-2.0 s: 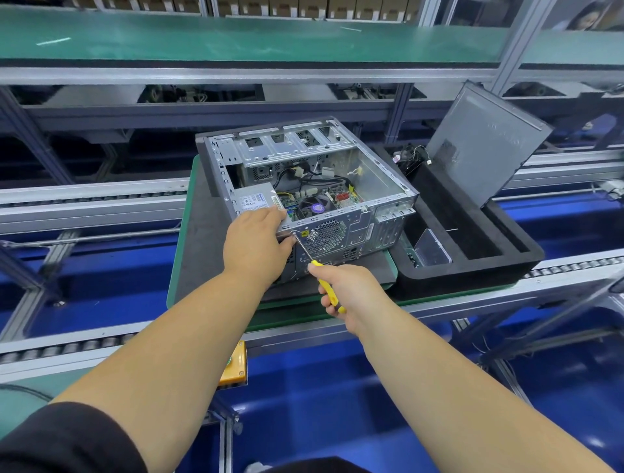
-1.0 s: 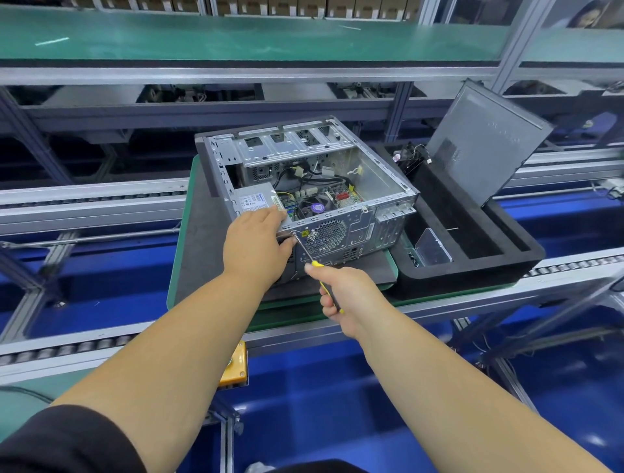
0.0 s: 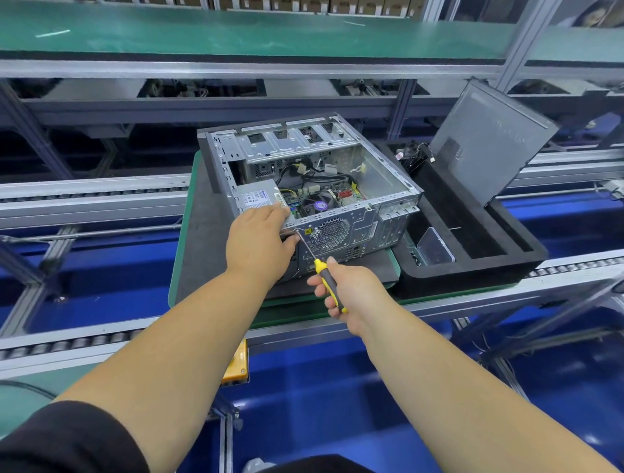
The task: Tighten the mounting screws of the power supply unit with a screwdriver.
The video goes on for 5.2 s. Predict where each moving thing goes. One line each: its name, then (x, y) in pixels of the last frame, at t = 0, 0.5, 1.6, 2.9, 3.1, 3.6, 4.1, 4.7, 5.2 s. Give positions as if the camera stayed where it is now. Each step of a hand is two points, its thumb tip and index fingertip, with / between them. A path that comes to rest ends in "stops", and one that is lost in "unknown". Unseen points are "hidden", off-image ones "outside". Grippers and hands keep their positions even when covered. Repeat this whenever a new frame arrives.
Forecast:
yellow and grey screwdriver: (322, 269) (321, 268) (320, 269) (320, 266) (319, 267) (318, 265) (324, 261) (417, 238) (492, 220)
left hand: (295, 234)/(284, 208) (294, 236)/(283, 211) (293, 235)/(284, 211) (293, 235)/(284, 211) (294, 235)/(284, 211) (294, 235)/(286, 210) (297, 236)/(287, 209) (375, 200)/(377, 215) (429, 223)/(434, 233)
right hand: (329, 258)/(309, 286) (328, 258)/(311, 285) (326, 260)/(312, 285) (325, 258)/(312, 284) (320, 259)/(313, 282) (317, 257)/(317, 280) (321, 257)/(324, 280) (429, 244)/(421, 243) (513, 210)/(513, 215)

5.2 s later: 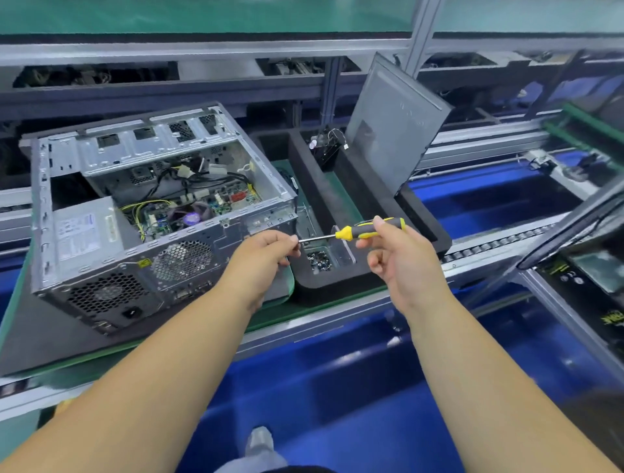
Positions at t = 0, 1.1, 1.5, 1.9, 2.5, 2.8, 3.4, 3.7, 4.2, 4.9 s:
yellow and grey screwdriver: (347, 233) (350, 234) (340, 238) (338, 240) (346, 226) (359, 203) (392, 180) (400, 166) (360, 165) (150, 286)
left hand: (294, 235)/(297, 248) (314, 245)/(324, 248) (311, 248)/(321, 249) (310, 249)/(320, 250) (310, 250)/(319, 248) (325, 234)/(332, 238) (345, 219)/(350, 217) (345, 199)/(348, 199) (293, 202)/(305, 206) (91, 245)/(105, 245)
right hand: (372, 218)/(364, 228) (351, 225)/(359, 233) (338, 233)/(351, 237) (335, 236)/(347, 240) (346, 216)/(353, 223) (363, 188)/(368, 199) (404, 163)/(401, 174) (415, 147)/(414, 160) (375, 145)/(378, 158) (151, 300)/(165, 290)

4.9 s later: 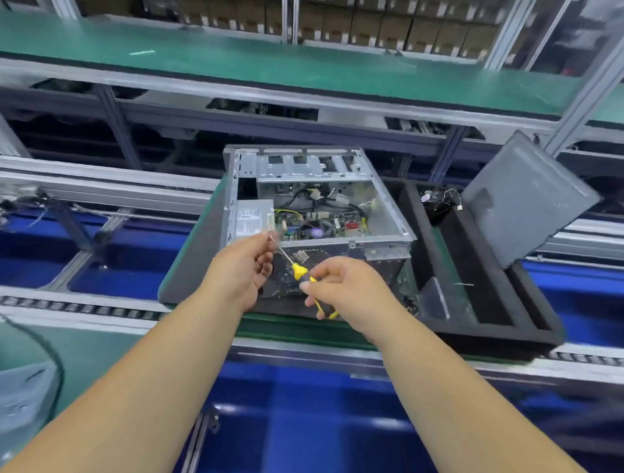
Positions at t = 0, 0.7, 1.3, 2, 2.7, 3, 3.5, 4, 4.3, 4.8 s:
yellow and grey screwdriver: (301, 273) (244, 304) (237, 302) (239, 303) (236, 300) (230, 299) (230, 301) (230, 302) (235, 299) (238, 298)
left hand: (268, 231)/(278, 234) (239, 259)/(247, 263) (238, 260)/(247, 262) (238, 263)/(246, 263) (240, 265)/(248, 271) (243, 262)/(245, 270) (238, 264)/(242, 268) stops
right hand: (300, 284)/(309, 280) (237, 314)/(244, 316) (230, 309)/(234, 312) (242, 307)/(223, 313) (240, 294)/(217, 307) (230, 291)/(213, 310) (223, 291)/(214, 308) (224, 292)/(215, 309) (237, 288)/(212, 308) (241, 291)/(221, 306)

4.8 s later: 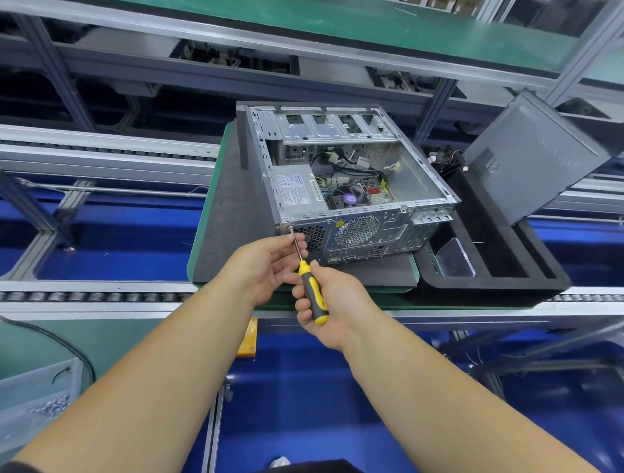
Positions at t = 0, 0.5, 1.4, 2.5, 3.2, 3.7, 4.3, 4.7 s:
left hand: (294, 236)/(304, 238) (295, 233)/(304, 238) (299, 237)/(305, 239) (305, 237)/(301, 244) (302, 235)/(307, 240) (307, 232)/(303, 244) (300, 233)/(307, 240) (302, 234)/(307, 241)
right hand: (309, 264)/(287, 281) (309, 263)/(286, 281) (294, 261)/(290, 278) (309, 262)/(286, 286) (301, 259)/(290, 283) (316, 268)/(291, 287) (305, 260)/(293, 281) (308, 260)/(296, 282)

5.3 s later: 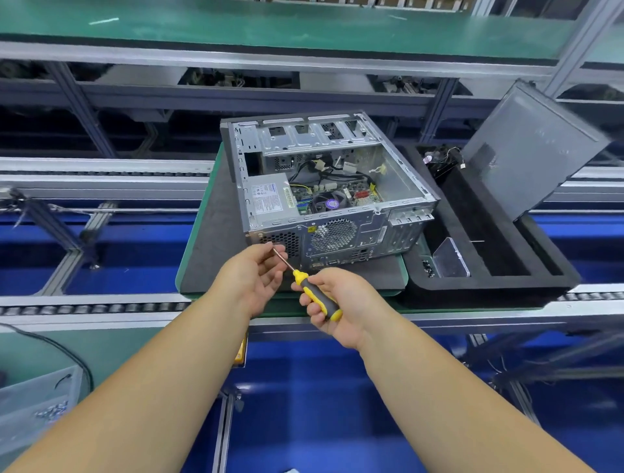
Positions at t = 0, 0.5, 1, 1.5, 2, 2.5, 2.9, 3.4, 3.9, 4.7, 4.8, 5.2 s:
yellow and grey screwdriver: (302, 280) (419, 256) (499, 240) (487, 236) (464, 247) (457, 250) (473, 238) (517, 204) (531, 207) (470, 234) (446, 241) (331, 271)
left hand: (271, 246)/(284, 249) (362, 259)/(371, 262) (444, 256)/(452, 260) (425, 258)/(427, 259) (415, 256)/(421, 256) (412, 256)/(419, 256) (421, 254)/(428, 254) (452, 236)/(451, 237) (457, 235)/(462, 232) (398, 263)/(399, 261) (381, 270)/(387, 268) (285, 290)/(289, 294)
right hand: (308, 280)/(292, 291) (438, 239)/(424, 251) (525, 219)/(508, 231) (497, 220)/(495, 232) (464, 237)/(464, 243) (456, 240)/(457, 246) (474, 227)/(473, 234) (535, 185)/(526, 202) (548, 187)/(539, 201) (486, 210)/(482, 221) (463, 216)/(459, 230) (347, 252)/(343, 258)

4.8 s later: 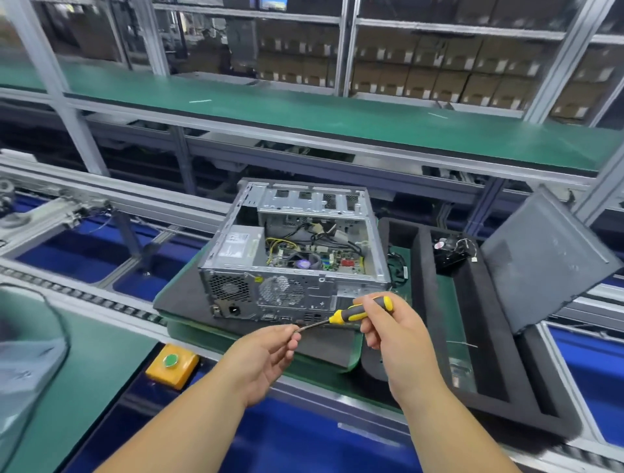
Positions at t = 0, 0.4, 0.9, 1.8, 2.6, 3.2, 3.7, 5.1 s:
yellow and grey screwdriver: (340, 317) (229, 314) (188, 351) (200, 347) (206, 346) stops
left hand: (294, 331)/(300, 332) (210, 325)/(211, 329) (196, 308)/(202, 313) (214, 318)/(224, 317) (216, 318)/(223, 321) (214, 320)/(221, 321) (215, 319)/(221, 320) (216, 317)/(221, 315)
right hand: (364, 297)/(355, 309) (249, 302)/(240, 305) (177, 371)/(183, 365) (191, 360)/(191, 357) (210, 351)/(191, 358) (202, 345)/(196, 355) (200, 341)/(195, 352) (215, 341)/(187, 349)

